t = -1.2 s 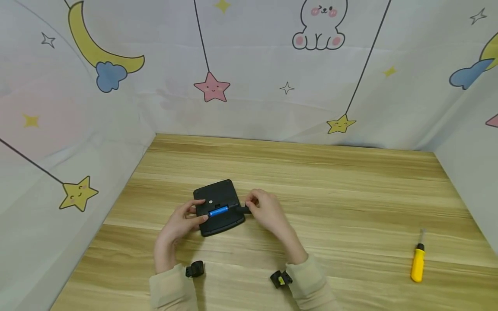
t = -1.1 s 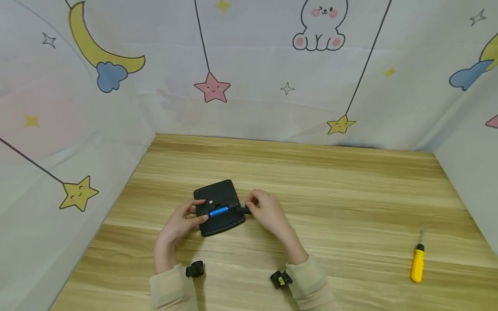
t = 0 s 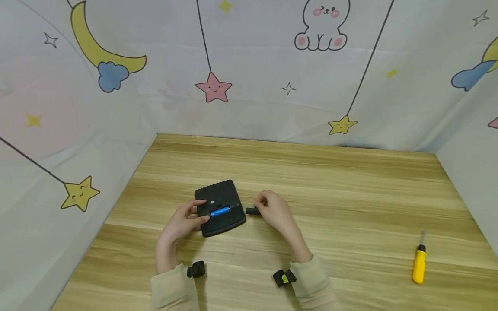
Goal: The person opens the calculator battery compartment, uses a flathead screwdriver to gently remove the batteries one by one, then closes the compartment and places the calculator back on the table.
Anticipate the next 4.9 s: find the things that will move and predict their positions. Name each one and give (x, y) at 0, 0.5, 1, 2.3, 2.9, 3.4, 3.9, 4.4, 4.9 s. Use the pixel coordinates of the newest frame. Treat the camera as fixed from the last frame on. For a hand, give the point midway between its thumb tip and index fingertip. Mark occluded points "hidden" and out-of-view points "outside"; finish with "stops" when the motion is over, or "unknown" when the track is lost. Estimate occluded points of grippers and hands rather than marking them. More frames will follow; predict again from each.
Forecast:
right hand: (252, 203) (255, 205) (257, 205) (257, 205) (257, 204) (265, 203) (274, 203) (287, 204) (306, 202)

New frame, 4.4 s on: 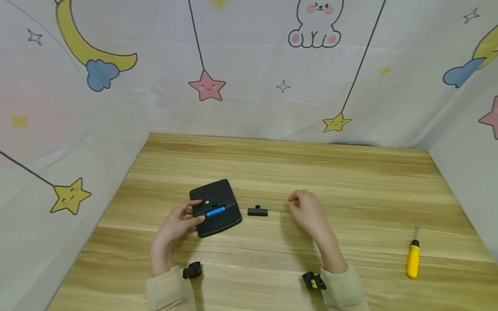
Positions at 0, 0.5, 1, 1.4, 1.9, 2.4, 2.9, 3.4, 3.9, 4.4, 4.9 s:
right hand: (282, 203) (301, 201) (322, 202) (341, 206) (368, 213) (392, 223) (409, 235) (407, 244) (406, 248) (404, 248) (403, 246)

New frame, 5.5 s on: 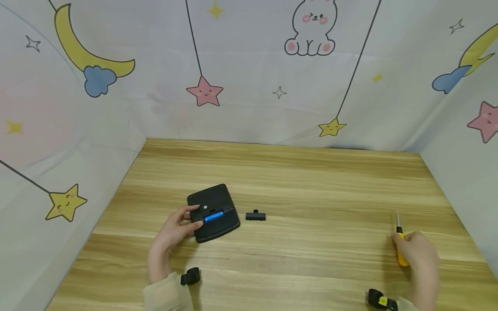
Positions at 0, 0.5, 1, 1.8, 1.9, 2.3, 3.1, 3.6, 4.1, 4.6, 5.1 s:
yellow-handled screwdriver: (401, 238) (397, 231) (386, 228) (372, 225) (372, 222) (363, 215) (345, 207) (330, 206) (317, 209) (304, 211) (291, 214)
right hand: (390, 239) (390, 230) (378, 228) (363, 223) (362, 220) (354, 214) (336, 206) (323, 206) (309, 210) (297, 213) (285, 216)

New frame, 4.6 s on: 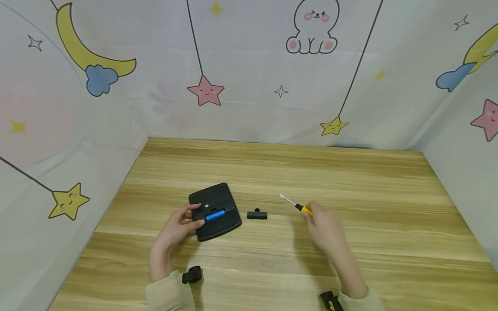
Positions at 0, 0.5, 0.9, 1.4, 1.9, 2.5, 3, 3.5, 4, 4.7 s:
yellow-handled screwdriver: (305, 210) (292, 213) (286, 215) (277, 216) (270, 217) (257, 220) (250, 221) (245, 219) (239, 217) (229, 212)
right hand: (298, 212) (286, 215) (280, 217) (271, 219) (265, 219) (253, 223) (246, 223) (242, 221) (236, 221) (230, 218)

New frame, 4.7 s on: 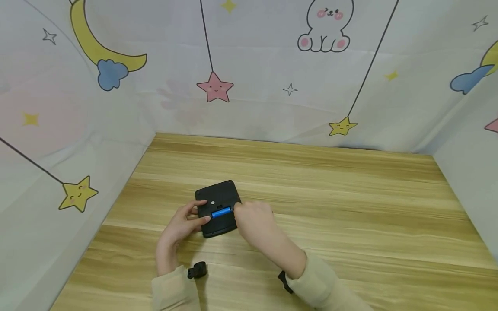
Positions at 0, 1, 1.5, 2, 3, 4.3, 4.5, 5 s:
yellow-handled screwdriver: (235, 210) (244, 210) (253, 208) (257, 209) (258, 209) (278, 205) (281, 206) (289, 205)
right hand: (235, 216) (239, 212) (246, 211) (249, 212) (251, 213) (269, 208) (272, 208) (281, 208)

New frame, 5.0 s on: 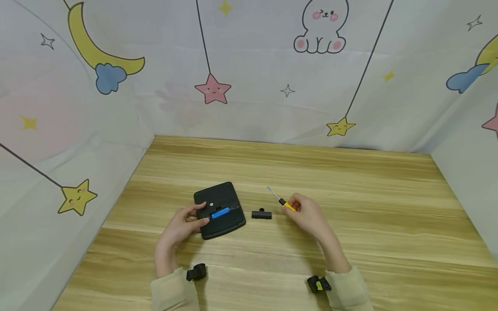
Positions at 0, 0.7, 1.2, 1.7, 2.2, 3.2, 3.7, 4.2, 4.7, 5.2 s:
yellow-handled screwdriver: (288, 206) (305, 204) (316, 204) (322, 203) (330, 205) (340, 210) (340, 212) (342, 212) stops
right hand: (280, 208) (298, 206) (309, 205) (316, 204) (323, 206) (334, 212) (334, 213) (336, 214) stops

